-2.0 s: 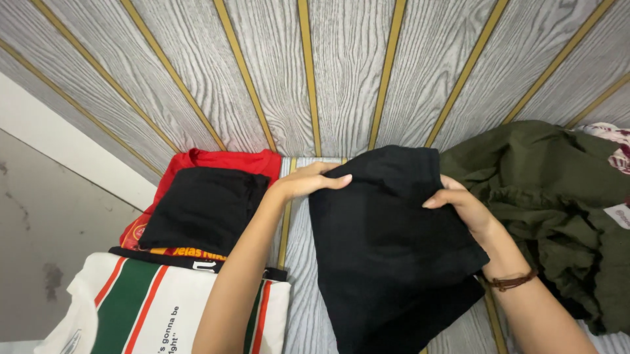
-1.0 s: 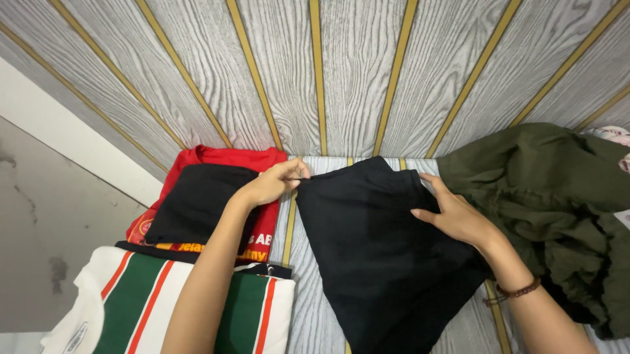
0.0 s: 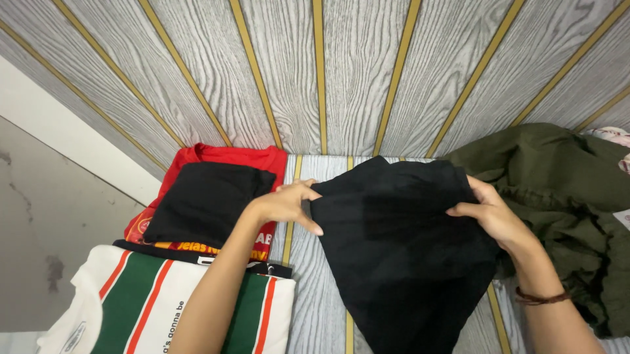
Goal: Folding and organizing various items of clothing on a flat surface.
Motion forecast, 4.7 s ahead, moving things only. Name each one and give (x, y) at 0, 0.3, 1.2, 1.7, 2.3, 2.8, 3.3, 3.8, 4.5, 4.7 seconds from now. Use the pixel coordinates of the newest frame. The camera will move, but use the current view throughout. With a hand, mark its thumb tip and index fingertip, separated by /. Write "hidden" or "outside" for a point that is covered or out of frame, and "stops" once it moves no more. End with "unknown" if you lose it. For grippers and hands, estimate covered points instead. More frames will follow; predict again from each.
black shorts: (406, 251) (414, 250) (422, 231) (433, 224) (450, 239) (449, 240) (446, 242) (451, 242) stops
left hand: (318, 235)/(327, 215) (320, 219)/(317, 208) (319, 217)/(311, 202) (358, 178)/(346, 146) (329, 174)/(336, 154) (340, 196)/(338, 184) (364, 235)/(387, 198) (339, 204)/(337, 207) (328, 195)/(321, 189) (320, 161)/(311, 154)
right hand: (453, 211)/(438, 180) (462, 214)/(453, 176) (500, 195)/(497, 161) (572, 204)/(566, 154) (567, 217)/(573, 171) (573, 219)/(576, 177) (572, 209)/(574, 180) (580, 203)/(574, 182) (583, 205)/(573, 187) (586, 206)/(575, 187)

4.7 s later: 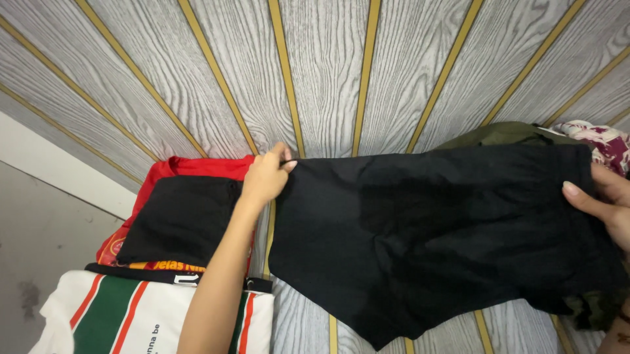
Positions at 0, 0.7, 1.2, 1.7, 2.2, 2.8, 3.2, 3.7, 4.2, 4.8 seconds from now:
black shorts: (438, 236) (450, 241) (443, 220) (323, 224) (315, 223) (330, 216) (365, 179) (370, 151) (362, 238) (349, 227)
left hand: (297, 166)/(287, 160) (408, 200)/(413, 163) (366, 152)/(364, 158) (292, 160)/(298, 157) (299, 151)/(295, 152) (290, 136)/(278, 130) (287, 134)/(295, 95) (274, 171)/(279, 153) (291, 321)/(293, 298) (312, 271)/(305, 205)
right hand: (564, 187)/(553, 168) (566, 193)/(553, 171) (549, 161)/(544, 146) (411, 172)/(404, 157) (367, 290)/(357, 264) (405, 265)/(411, 261) (484, 146)/(491, 138) (484, 162)/(495, 159) (444, 271)/(438, 242) (412, 236)/(387, 191)

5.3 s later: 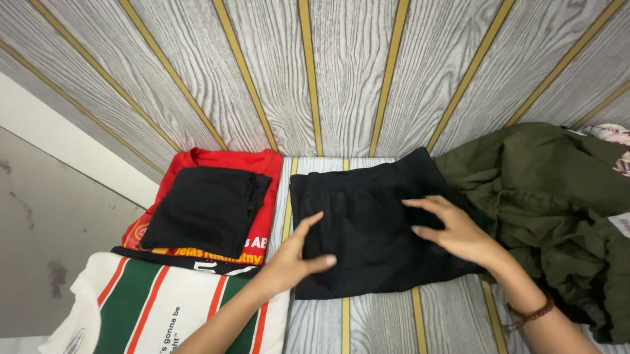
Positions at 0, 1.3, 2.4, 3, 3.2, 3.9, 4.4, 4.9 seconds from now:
black shorts: (379, 231) (368, 218) stops
folded red T-shirt and black garment stack: (205, 208) (205, 208) (205, 208) (190, 201) (188, 200) (171, 191) (232, 170) (402, 200)
left hand: (333, 271)/(321, 211) (326, 262)/(323, 205) (181, 191)/(153, 172) (191, 199)/(162, 190) (193, 200)/(168, 208) (175, 195)/(192, 160) (227, 184)/(234, 143) (362, 222)/(352, 157)
right hand: (415, 231)/(405, 203) (368, 249)/(365, 209) (268, 211)/(274, 183) (243, 199)/(250, 172) (242, 196)/(249, 159) (249, 201)/(248, 158) (312, 170)/(305, 123) (444, 186)/(433, 138)

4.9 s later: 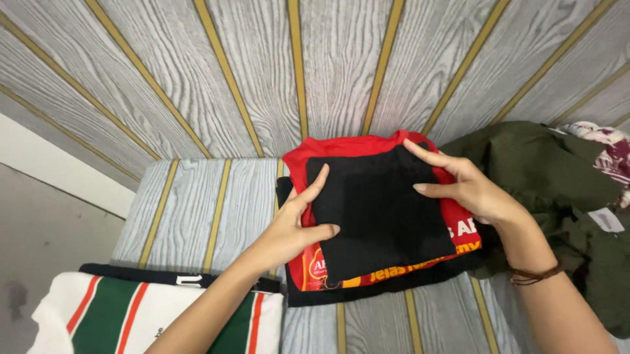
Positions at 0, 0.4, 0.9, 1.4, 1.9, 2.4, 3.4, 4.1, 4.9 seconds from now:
black shorts: (379, 288) (379, 288) (379, 288) (301, 253) (300, 215) (296, 186) (316, 253) (273, 247) (277, 240)
folded red T-shirt and black garment stack: (379, 211) (383, 226) (383, 231) (381, 231) (381, 232) (368, 223) (227, 222) (173, 226) (184, 224)
left hand: (336, 230)/(325, 163) (337, 245)/(334, 184) (336, 256)/(332, 196) (321, 230)/(288, 180) (337, 262)/(316, 178) (319, 246)/(321, 181) (179, 242)/(193, 178) (117, 249)/(127, 189) (175, 196)/(168, 166)
right hand: (416, 191)/(405, 143) (415, 215)/(409, 168) (420, 227)/(412, 177) (418, 210)/(438, 164) (408, 218)/(416, 173) (400, 217)/(404, 177) (287, 222)/(299, 164) (240, 227)/(255, 171) (266, 208)/(270, 183)

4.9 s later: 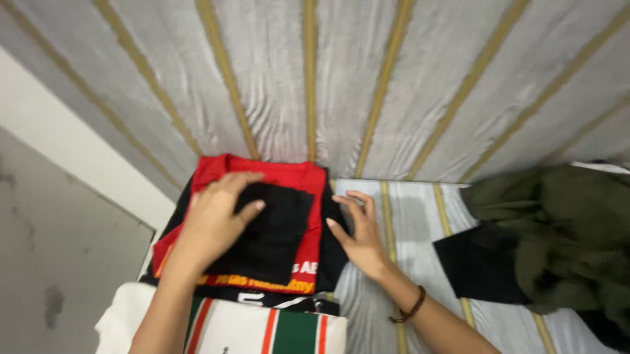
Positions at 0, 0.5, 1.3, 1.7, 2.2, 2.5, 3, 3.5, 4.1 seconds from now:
olive green shorts: (561, 236) (561, 236) outside outside outside (589, 251) (486, 262) (439, 254) (422, 271)
left hand: (258, 203)/(254, 174) (399, 236)/(405, 208) (590, 278)/(616, 235) (583, 291)/outside outside (582, 177)/(601, 153) (458, 197)/(465, 149) (391, 230)/(396, 175) (367, 225)/(348, 232)
right hand: (331, 222)/(337, 198) (465, 228)/(477, 200) outside outside outside outside (560, 215)/(550, 203) (506, 229)/(497, 204) (473, 259)/(476, 241)

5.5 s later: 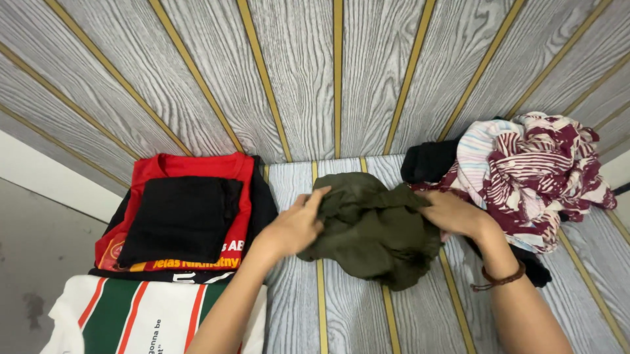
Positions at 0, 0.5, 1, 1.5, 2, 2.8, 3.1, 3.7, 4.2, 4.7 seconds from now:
olive green shorts: (369, 228) (369, 236) (370, 267) (358, 263) (356, 199) (381, 222) (390, 200) (379, 209) stops
left hand: (319, 233)/(328, 185) (311, 194)/(322, 200) (315, 230)/(319, 237) (274, 210)/(280, 210) (274, 177)/(279, 153) (271, 187)/(281, 169) (273, 177)/(276, 169) (278, 192)/(262, 159) (279, 189)/(260, 154) (285, 189)/(262, 150)
right hand: (417, 209)/(412, 200) (413, 203)/(396, 188) (433, 224)/(425, 212) (434, 235)/(429, 227) (451, 197)/(452, 189) (469, 192)/(466, 179) (501, 147)/(492, 139) (481, 186)/(471, 164) (469, 185)/(489, 168) (471, 186)/(494, 165)

